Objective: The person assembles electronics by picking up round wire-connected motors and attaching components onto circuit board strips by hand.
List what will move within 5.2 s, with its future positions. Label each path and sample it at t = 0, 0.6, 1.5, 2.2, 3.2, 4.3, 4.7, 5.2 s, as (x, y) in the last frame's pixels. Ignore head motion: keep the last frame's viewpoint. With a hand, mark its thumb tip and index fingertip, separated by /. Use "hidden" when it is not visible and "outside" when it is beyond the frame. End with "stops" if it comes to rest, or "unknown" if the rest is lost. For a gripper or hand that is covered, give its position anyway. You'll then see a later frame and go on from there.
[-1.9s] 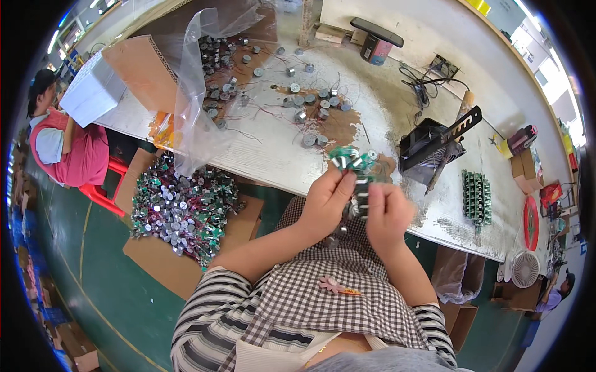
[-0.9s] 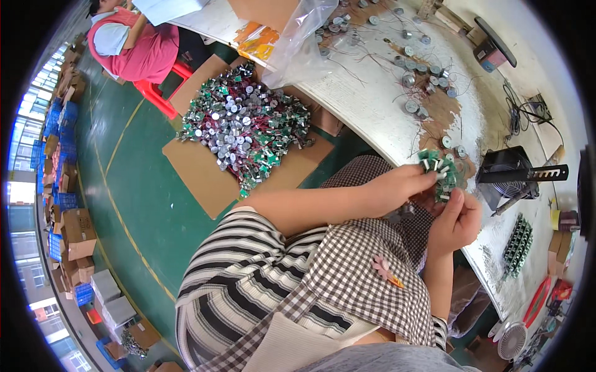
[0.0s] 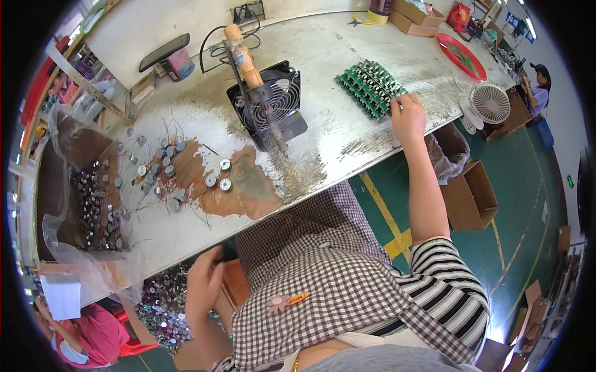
green circuit board strip: (384, 93) (307, 173) (302, 175) (303, 154) (307, 135) (305, 125) (305, 133) (304, 130)
round silver motor with wires: (211, 180) (211, 180) (211, 180) (183, 175) (270, 221) (279, 211) (278, 212) hidden
left hand: (220, 266)/(218, 250) (310, 187)/(312, 188) (256, 187)/(250, 184) (193, 174)/(176, 161) (276, 180)/(277, 183) (285, 171)/(283, 171) stops
right hand: (395, 101)/(399, 99) (325, 210)/(326, 195) (325, 180)/(323, 183) (308, 180)/(311, 176) (307, 172)/(314, 170) (302, 172)/(311, 170) stops

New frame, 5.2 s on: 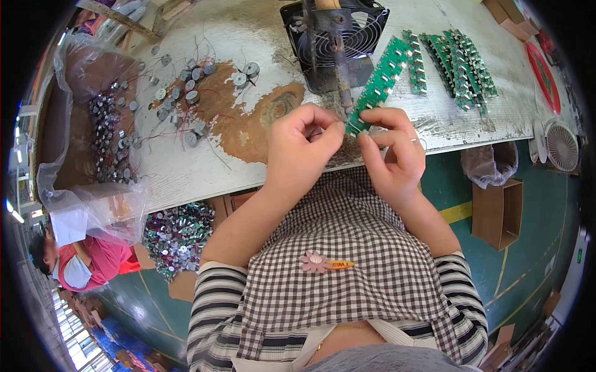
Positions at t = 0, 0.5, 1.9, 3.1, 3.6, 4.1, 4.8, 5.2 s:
green circuit board strip: (379, 85) (379, 88) (377, 107) (375, 107) (371, 103) (376, 96) stops
round silver motor with wires: (240, 79) (240, 79) hidden hidden (311, 172) hidden hidden hidden
left hand: (341, 124)/(336, 126) (339, 126)/(333, 130) (235, 103)/(232, 90) (268, 116)/(288, 113) (315, 129)/(320, 128) (337, 118)/(335, 117) (338, 125)/(334, 127) (339, 123)/(332, 124)
right hand: (361, 135)/(373, 138) (359, 140)/(371, 142) (381, 124)/(384, 131) (368, 133)/(372, 135) (363, 136)/(370, 137) (367, 131)/(377, 133) (365, 136)/(376, 139) (362, 127)/(371, 131)

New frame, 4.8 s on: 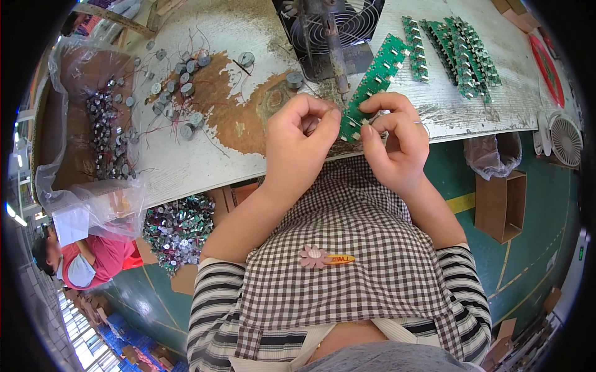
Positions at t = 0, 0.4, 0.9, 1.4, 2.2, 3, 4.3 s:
green circuit board strip: (373, 86) (371, 82) (370, 89) (371, 102) (379, 97) (380, 100) (353, 100)
round silver motor with wires: (246, 60) (246, 60) (246, 60) (246, 60) hidden (243, 107) hidden
left hand: (336, 114)/(332, 116) (337, 112)/(330, 113) (338, 119)/(333, 118) (234, 54)/(243, 37) (244, 69)/(239, 68) (249, 86)/(248, 85) (311, 124)/(310, 119)
right hand: (364, 126)/(376, 129) (361, 116)/(371, 120) (362, 121)/(372, 123) (383, 107)/(385, 112) (395, 100)/(392, 106) (393, 101)/(391, 105) (361, 118)/(363, 118)

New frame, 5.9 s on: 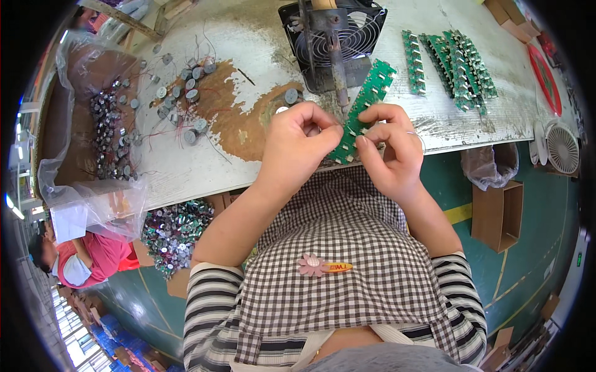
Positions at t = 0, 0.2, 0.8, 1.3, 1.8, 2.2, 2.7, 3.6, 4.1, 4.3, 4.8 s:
green circuit board strip: (364, 110) (363, 112) (363, 120) (366, 123) (366, 125) (358, 124) (354, 127) (355, 126) (355, 120) (353, 126) (353, 137)
round silver motor with wires: hidden hidden hidden hidden hidden (279, 181) hidden hidden hidden hidden (270, 131)
left hand: (340, 130)/(334, 128) (340, 125)/(335, 126) (343, 131)/(335, 130) (210, 56)/(197, 63) (210, 53)/(207, 54) (278, 137)/(281, 138) (333, 140)/(328, 136) (336, 133)/(335, 133) (336, 125)/(333, 126) (337, 129)/(333, 130) (193, 54)/(185, 57)
right hand: (361, 137)/(370, 137) (361, 137)/(369, 139) (368, 130)/(376, 131) (390, 114)/(389, 119) (387, 117)/(386, 121) (374, 128)/(376, 128) (361, 141)/(369, 139) (361, 140)/(369, 137) (359, 128)/(365, 126) (359, 132)/(367, 130) (383, 117)/(383, 121)

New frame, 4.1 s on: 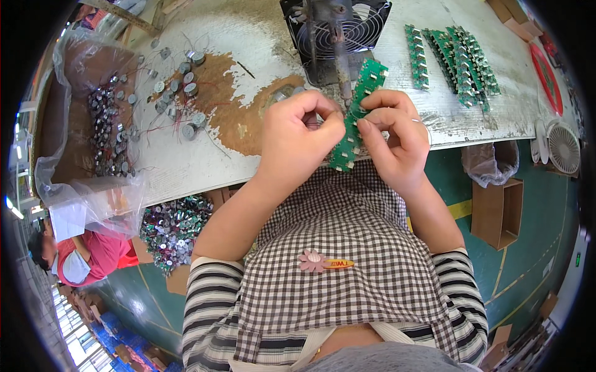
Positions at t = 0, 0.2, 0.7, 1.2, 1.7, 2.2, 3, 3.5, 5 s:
green circuit board strip: (358, 114) (355, 121) (355, 132) (355, 133) (351, 128) (347, 135) (348, 130) (350, 126) (356, 140)
round silver motor with wires: hidden hidden hidden hidden hidden (310, 131) hidden hidden (279, 115)
left hand: (338, 119)/(335, 120) (338, 123)/(334, 124) (190, 48)/(183, 51) (193, 35)/(192, 38) (285, 133)/(286, 134) (337, 124)/(333, 122) (336, 116)/(334, 120) (339, 110)/(335, 115) (172, 49)/(172, 50)
right hand: (362, 122)/(368, 120) (361, 127)/(369, 125) (386, 112)/(385, 116) (380, 113)/(381, 117) (374, 118)/(379, 120) (361, 132)/(368, 133) (359, 130)/(367, 127) (360, 118)/(366, 116) (388, 108)/(389, 113)

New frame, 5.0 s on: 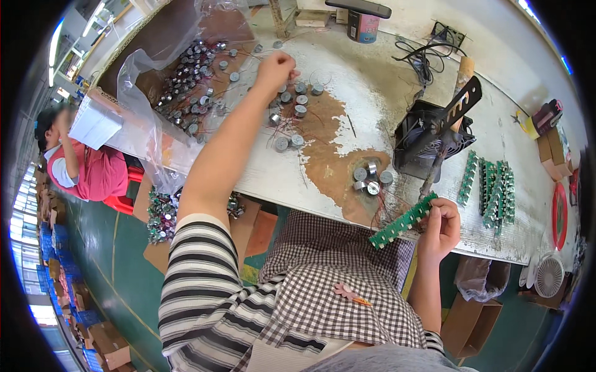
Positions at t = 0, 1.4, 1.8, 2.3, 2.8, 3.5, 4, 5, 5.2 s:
round silver motor with wires: hidden (382, 192) hidden hidden hidden hidden hidden (360, 198) (360, 198)
left hand: (296, 61)/(294, 62) (408, 197)/(404, 198) (401, 201)/(399, 202) (402, 204)/(398, 203) (404, 200)/(400, 199) (405, 203)/(402, 202) (404, 197)/(400, 186) (303, 53)/(309, 56) (340, 100)/(340, 104)
right hand: (436, 208)/(435, 212) (420, 208)/(425, 209) (417, 213)/(422, 215) (417, 216)/(422, 217) (415, 211)/(421, 211) (419, 209)/(424, 210) (424, 215)/(426, 216) (426, 210)/(430, 211) (426, 208)/(429, 210)

